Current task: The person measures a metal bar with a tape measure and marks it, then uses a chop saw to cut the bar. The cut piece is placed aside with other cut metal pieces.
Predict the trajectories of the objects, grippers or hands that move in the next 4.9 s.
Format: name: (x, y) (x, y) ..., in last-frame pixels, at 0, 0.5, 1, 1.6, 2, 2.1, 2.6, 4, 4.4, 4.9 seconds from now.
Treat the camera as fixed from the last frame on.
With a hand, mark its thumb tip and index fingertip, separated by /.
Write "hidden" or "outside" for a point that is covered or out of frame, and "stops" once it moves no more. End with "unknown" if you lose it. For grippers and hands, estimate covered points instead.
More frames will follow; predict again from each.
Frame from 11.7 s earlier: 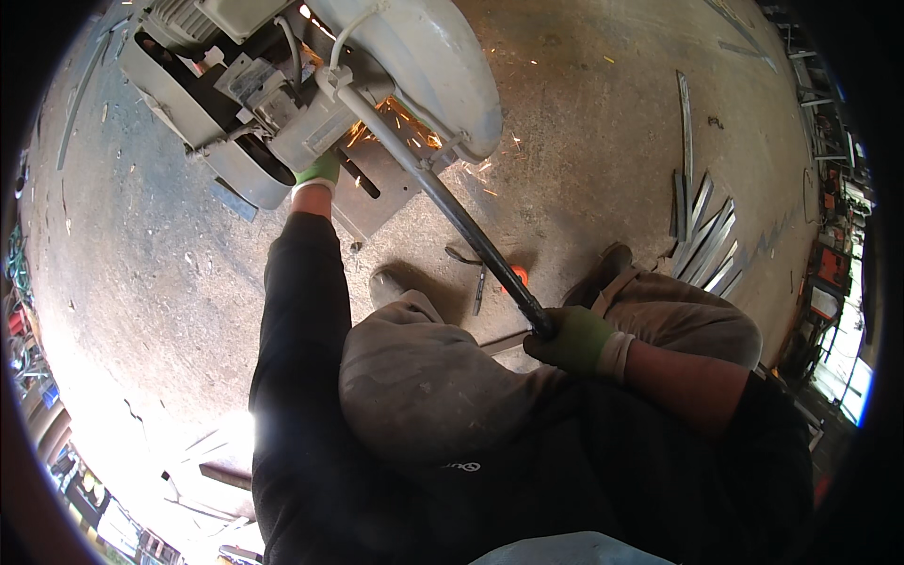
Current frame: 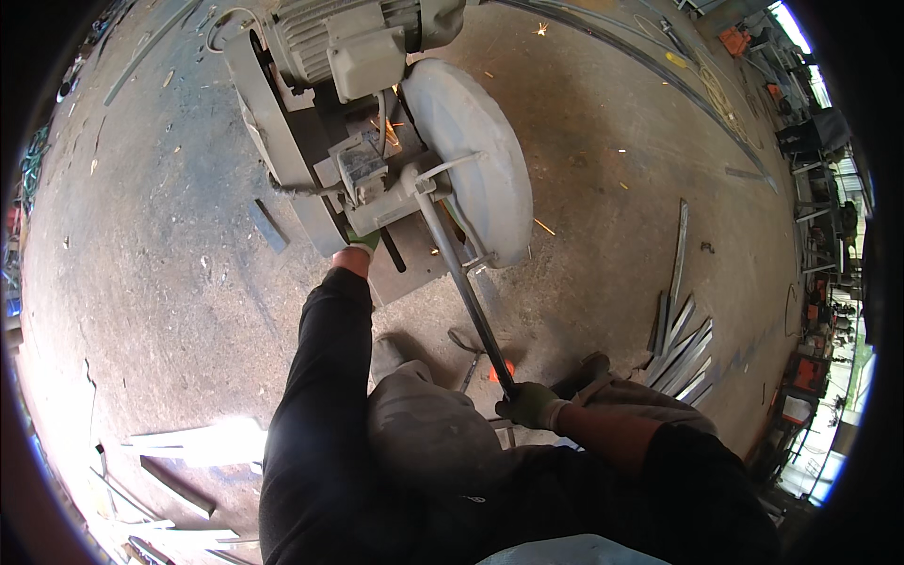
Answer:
grey chop saw with long handle: (410, 184) (412, 185) (406, 165) (388, 127) (384, 98) (390, 99) (378, 111) stops
short flat steel bar: hidden hidden hidden (350, 308) (268, 402) (279, 439) (465, 530) (519, 177) (521, 181) (600, 248)
right hand: (498, 407)/(509, 410) (494, 404)/(506, 403) (537, 427)/(541, 388) (793, 351)/(752, 285) unknown

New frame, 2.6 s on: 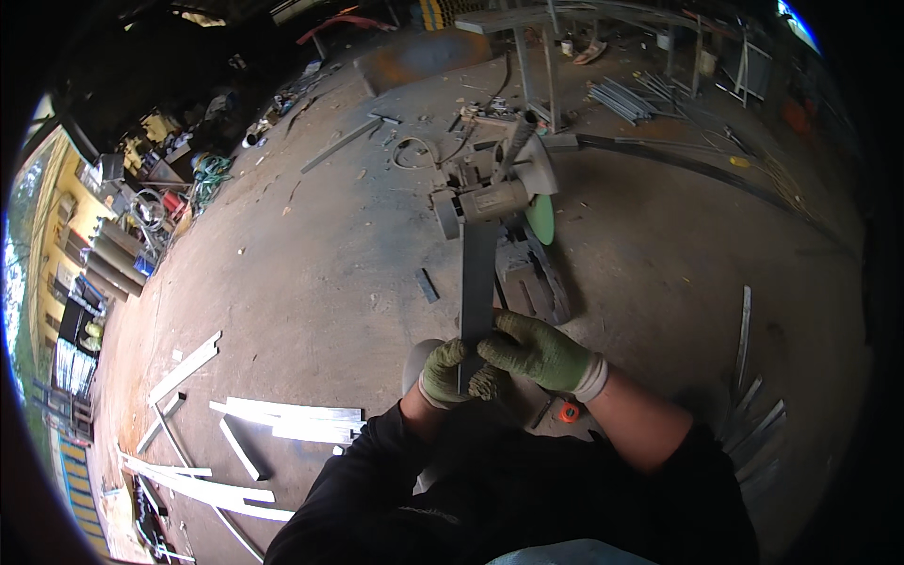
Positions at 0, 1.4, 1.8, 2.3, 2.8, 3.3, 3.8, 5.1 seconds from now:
short flat steel bar: (477, 299) (571, 240) (569, 239) (606, 259) (640, 226) (682, 222) (739, 222) (721, 403)
left hand: (454, 349)/(494, 339) (534, 395)/(540, 381) (537, 397)/(534, 389) (554, 402)/(554, 381) (549, 408)/(552, 386) (548, 408)/(556, 386) (552, 403)/(560, 383) (542, 399)/(551, 378)
right hand: (486, 345)/(472, 324) (581, 242)/(579, 240) (582, 243)/(581, 242) (616, 266)/(612, 267) (649, 237)/(638, 236) (685, 235)/(676, 217) (742, 233)/(737, 214) (704, 429)/(708, 429)

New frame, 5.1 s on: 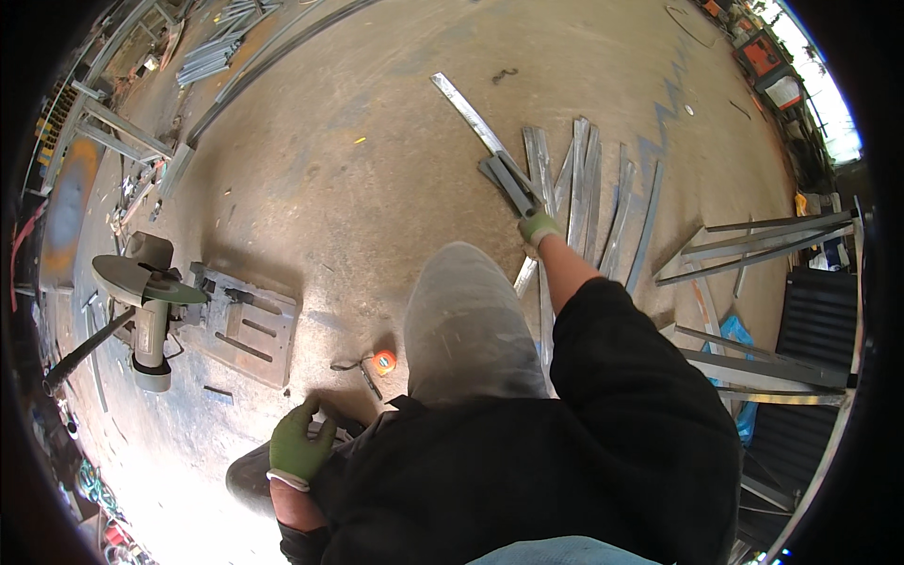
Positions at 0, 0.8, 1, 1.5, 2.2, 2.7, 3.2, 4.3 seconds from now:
left hand: (328, 424)/(315, 399) (299, 432)/(279, 409) (276, 441)/(252, 420) (188, 410)/(183, 408) (147, 316)/(145, 313) (214, 416)/(216, 420) (431, 486)/(436, 489) (351, 488)/(359, 490)
right hand: (521, 223)/(526, 215) (510, 213)/(507, 205) (482, 182)/(476, 178) (419, 257)/(402, 236) (420, 246)/(412, 225) (421, 222)/(422, 213) (442, 187)/(451, 184) (446, 197)/(456, 188)

